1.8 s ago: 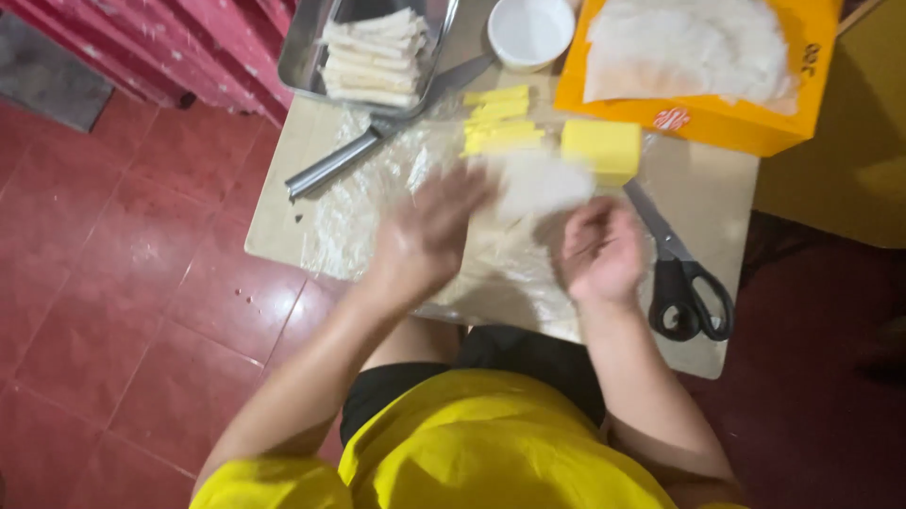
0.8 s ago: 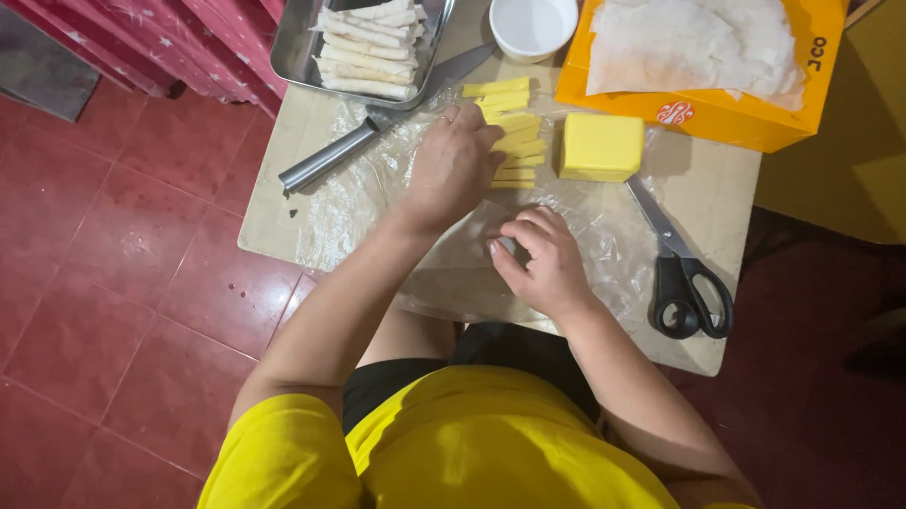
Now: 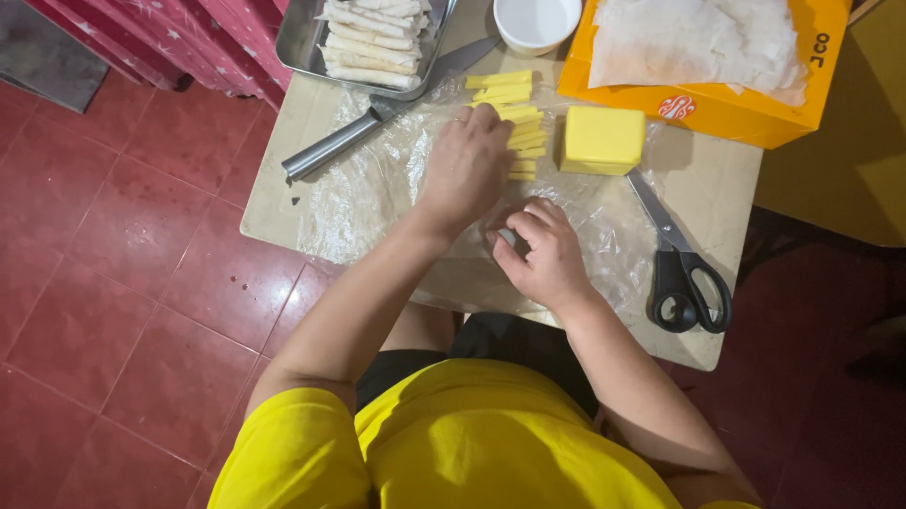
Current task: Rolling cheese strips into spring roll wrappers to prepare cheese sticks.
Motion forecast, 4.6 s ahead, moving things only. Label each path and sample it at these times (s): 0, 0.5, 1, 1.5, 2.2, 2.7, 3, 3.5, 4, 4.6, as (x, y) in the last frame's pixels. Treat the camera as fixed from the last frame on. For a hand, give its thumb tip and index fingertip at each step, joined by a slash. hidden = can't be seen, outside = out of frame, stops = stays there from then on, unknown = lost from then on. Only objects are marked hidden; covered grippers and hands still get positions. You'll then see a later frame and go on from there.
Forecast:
white spring roll wrapper: (478, 238) (478, 238) (478, 238) (478, 238) (478, 238) (478, 238) (462, 218) (464, 216) stops
yellow cheese strip: hidden hidden (478, 191) (469, 234) (470, 241) (464, 238) (462, 238) (464, 236) (465, 234) (465, 227)
left hand: (503, 156)/(505, 138) (497, 132)/(512, 140) (469, 204)/(477, 191) (434, 235)/(440, 226) (443, 248)/(440, 237) (413, 256)/(396, 241) (429, 256)/(411, 244) (424, 251)/(426, 242) (448, 243)/(449, 224) (452, 224)/(448, 220)
right hand: (486, 235)/(504, 235) (494, 232)/(517, 246) (523, 209)/(523, 202) (559, 196)/(551, 182) (491, 247)/(490, 236) (495, 253)/(489, 236) (481, 252)/(472, 234) (484, 258)/(477, 232) (487, 238)/(482, 230) (482, 224)/(477, 217)

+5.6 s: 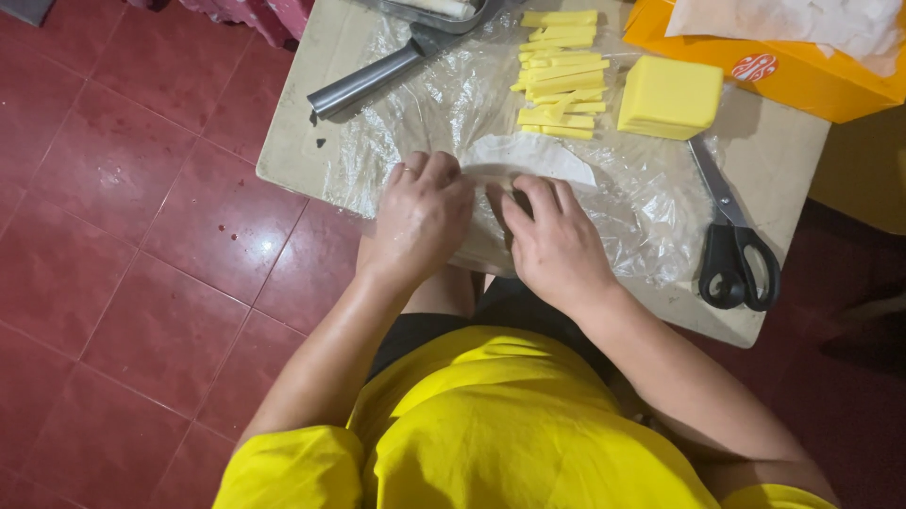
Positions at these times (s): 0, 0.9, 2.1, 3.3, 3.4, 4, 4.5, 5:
left hand: (468, 189)/(464, 194) (482, 188)/(461, 159) (500, 194)/(483, 167) (508, 197)/(507, 195) (506, 196)/(504, 195) (501, 182)/(501, 191) (496, 181)/(498, 187) (486, 171)/(496, 178)
right hand: (519, 220)/(504, 199) (517, 223)/(496, 189) (518, 228)/(505, 201) (566, 175)/(594, 146) (563, 175)/(577, 154) (550, 185)/(540, 177) (549, 180)/(540, 179) (546, 174)/(536, 175)

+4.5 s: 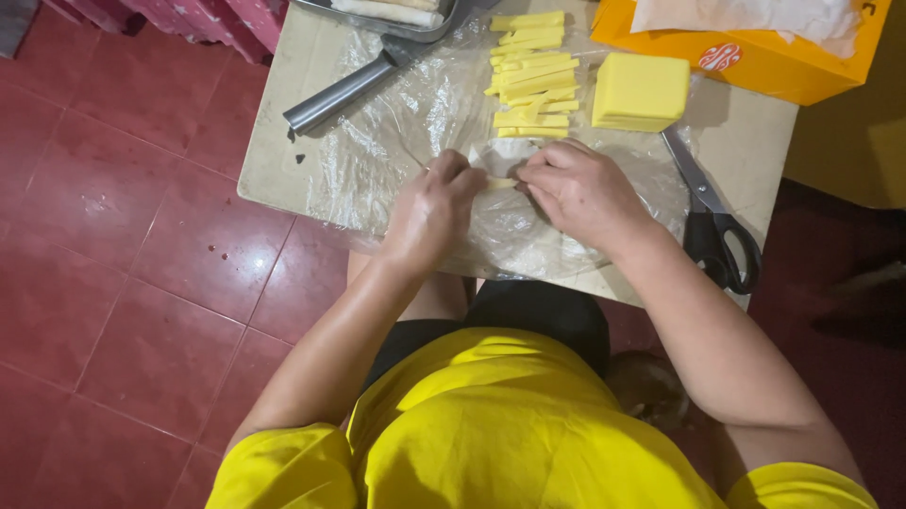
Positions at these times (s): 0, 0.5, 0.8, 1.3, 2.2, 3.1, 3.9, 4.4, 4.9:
left hand: (477, 184)/(480, 190) (467, 175)/(478, 182) (472, 170)/(474, 170) (471, 181)/(468, 190) (472, 165)/(482, 166) (472, 169)/(481, 177) (493, 179)/(491, 175) (549, 54)/(537, 60) outside
right hand: (530, 180)/(521, 179) (526, 174)/(517, 176) (527, 171)/(517, 172) (530, 174)/(520, 174) (521, 180)/(515, 176) (530, 172)/(514, 172) (501, 221)/(502, 187) (479, 233)/(501, 172) (479, 234)/(495, 176)

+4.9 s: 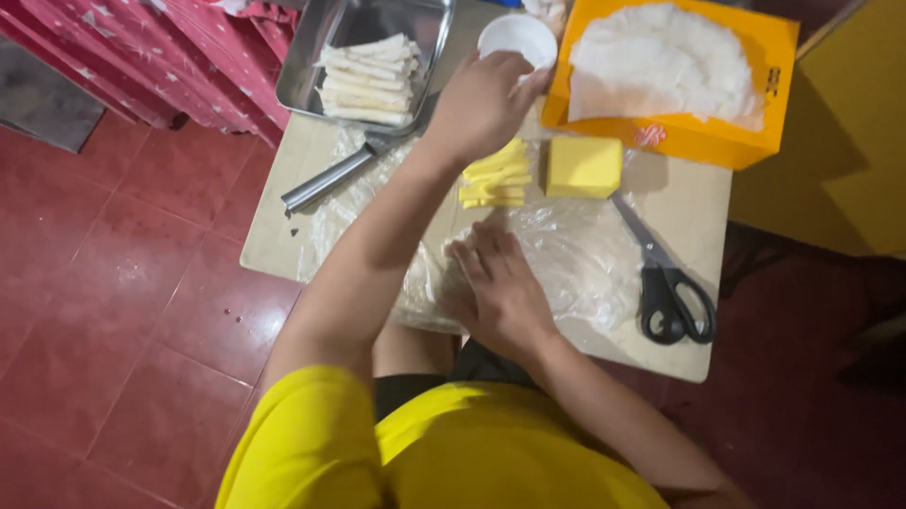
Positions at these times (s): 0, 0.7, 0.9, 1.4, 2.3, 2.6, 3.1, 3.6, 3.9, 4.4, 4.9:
white spring roll wrapper: (467, 243) (475, 256) (459, 250) (462, 241) (460, 223) (462, 226) (458, 227) (457, 229) (457, 239) (466, 290) (429, 207)
left hand: (544, 81)/(529, 88) (486, 279)/(476, 204) (457, 262)/(455, 234) (455, 249)/(451, 245) (451, 240)/(450, 233) (452, 242)/(452, 240) (452, 231)/(453, 236) (444, 241)/(455, 238) (447, 253)/(455, 252) (463, 297)/(459, 290) (430, 210)/(434, 194)
right hand: (446, 292)/(456, 242) (455, 293)/(482, 247) (443, 291)/(466, 248) (488, 250)/(472, 240) (485, 223)/(474, 223) (476, 223)/(471, 223) (469, 248)/(456, 231) (470, 255)/(460, 226) (481, 265)/(463, 242) (491, 300)/(466, 284) (475, 246)/(484, 200)

